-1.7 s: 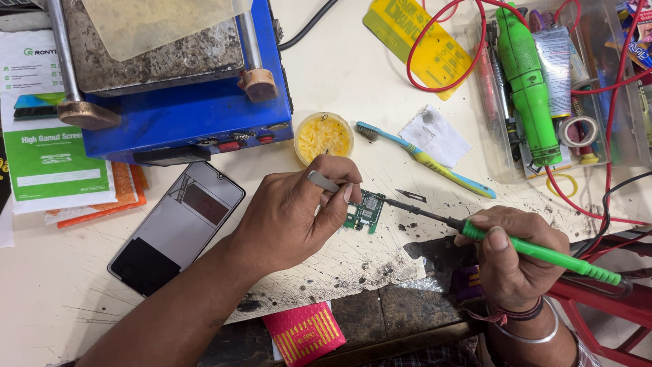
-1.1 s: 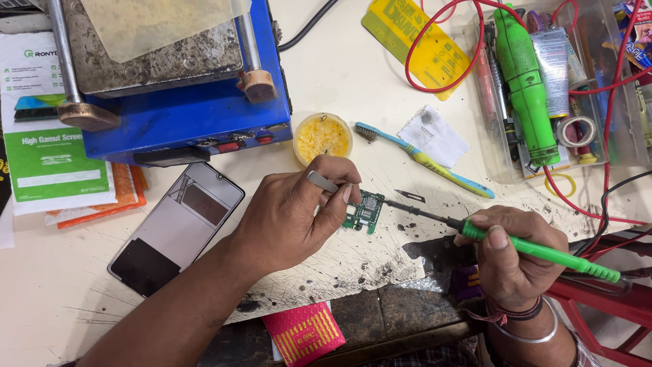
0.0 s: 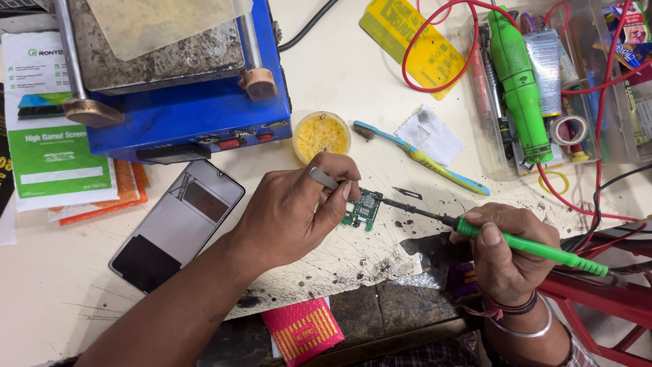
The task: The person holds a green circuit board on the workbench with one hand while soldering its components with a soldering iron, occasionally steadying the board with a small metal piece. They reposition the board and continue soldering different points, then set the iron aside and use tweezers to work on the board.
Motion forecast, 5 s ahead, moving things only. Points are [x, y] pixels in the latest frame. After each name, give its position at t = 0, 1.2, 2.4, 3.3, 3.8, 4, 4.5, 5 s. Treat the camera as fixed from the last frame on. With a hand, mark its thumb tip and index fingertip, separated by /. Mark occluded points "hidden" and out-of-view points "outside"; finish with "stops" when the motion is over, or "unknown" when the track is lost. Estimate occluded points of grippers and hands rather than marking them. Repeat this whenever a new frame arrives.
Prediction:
green soldering iron: [501, 238] [495, 233] [472, 225] [469, 226] [466, 227] [466, 224] [466, 221] [482, 226]
metal tweezers: [329, 180] [327, 180] [326, 176] [325, 171] [325, 169] [323, 169] [321, 169] [330, 170]
left hand: [349, 190]/[345, 178] [348, 191]/[346, 179] [346, 189]/[346, 165] [345, 187]/[345, 166] [346, 186]/[344, 167] [343, 187]/[343, 164] [340, 186]/[343, 162] [349, 189]/[346, 170]
right hand: [491, 225]/[479, 218] [486, 220]/[474, 220] [467, 216]/[455, 216] [463, 217]/[450, 218] [461, 218]/[451, 222] [461, 214]/[449, 216] [460, 214]/[446, 213] [478, 216]/[465, 215]

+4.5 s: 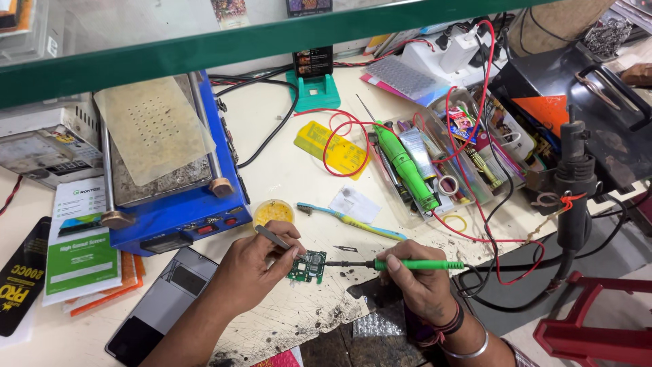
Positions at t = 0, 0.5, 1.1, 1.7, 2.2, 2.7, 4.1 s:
right hand: [390, 258]/[383, 262] [401, 256]/[395, 259] stops

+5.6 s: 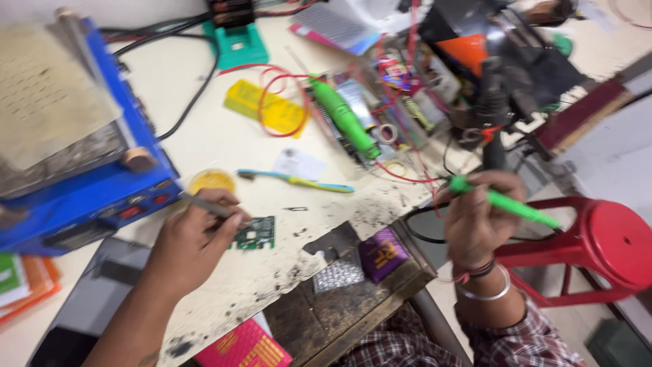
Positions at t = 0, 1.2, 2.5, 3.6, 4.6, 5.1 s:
green soldering iron: [479, 193] [586, 13] hidden hidden hidden hidden
metal tweezers: [210, 207] [213, 202] [222, 199] [219, 197] [226, 198] [232, 204]
small scalpel blade: [296, 208] [296, 208] [293, 215] hidden [281, 211] [279, 213]
left hand: [236, 218]/[232, 205] [234, 215]/[231, 196] [242, 213]/[236, 196] [242, 212]/[234, 193] [249, 213]/[240, 193] [253, 218]/[242, 200]
right hand: [482, 189]/[482, 180] [481, 142]/[486, 127] [300, 214]/[303, 202] [309, 284]/[288, 250] [294, 210]/[289, 205] [295, 216]/[287, 210]

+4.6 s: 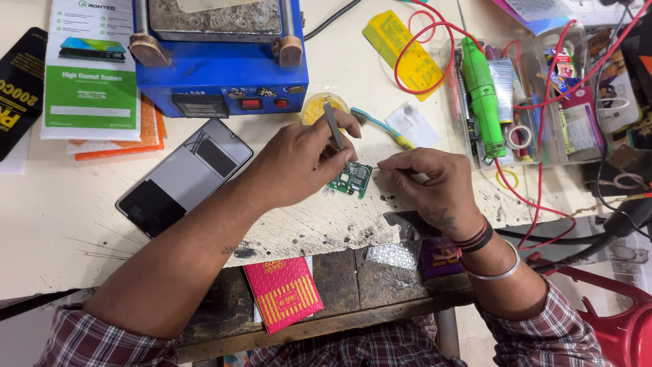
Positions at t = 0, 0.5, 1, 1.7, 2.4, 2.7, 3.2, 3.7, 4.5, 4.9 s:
metal tweezers: [335, 131] [339, 139] [336, 138] [330, 137] [329, 138] [329, 140] [329, 139] [346, 155] [430, 169] [422, 183]
left hand: [349, 155]/[351, 131] [353, 162]/[352, 140] [352, 162]/[350, 142] [351, 162]/[346, 142] [348, 162]/[346, 142] [348, 165]/[344, 149] [348, 165]/[345, 148] [350, 172]/[362, 147] [342, 197]/[348, 161] [347, 207]/[351, 159]
right hand: [387, 173]/[385, 165] [384, 179]/[381, 169] [382, 183]/[375, 168] [384, 186]/[380, 174] [381, 191]/[378, 178] [380, 191]/[378, 180] [380, 190]/[377, 178] [395, 170]/[398, 144] [409, 177]/[412, 166] [389, 182]/[398, 175]

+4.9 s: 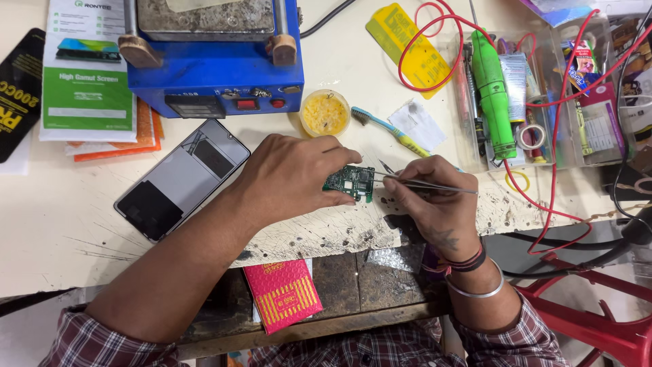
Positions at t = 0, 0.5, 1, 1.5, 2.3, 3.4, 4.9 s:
metal tweezers: [426, 185] [427, 189] [425, 185] [426, 187] [425, 186] [422, 185] [413, 181]
left hand: [347, 208]/[352, 160] [347, 206]/[355, 157] [345, 206]/[357, 156] [346, 206]/[358, 154] [345, 204]/[359, 152] [344, 207]/[358, 155] [336, 190]/[350, 162]
right hand: [391, 183]/[401, 176] [395, 188]/[392, 180] [396, 185]/[392, 175] [394, 186]/[391, 178] [393, 185]/[388, 177] [394, 185]/[388, 177] [385, 183]/[379, 173]

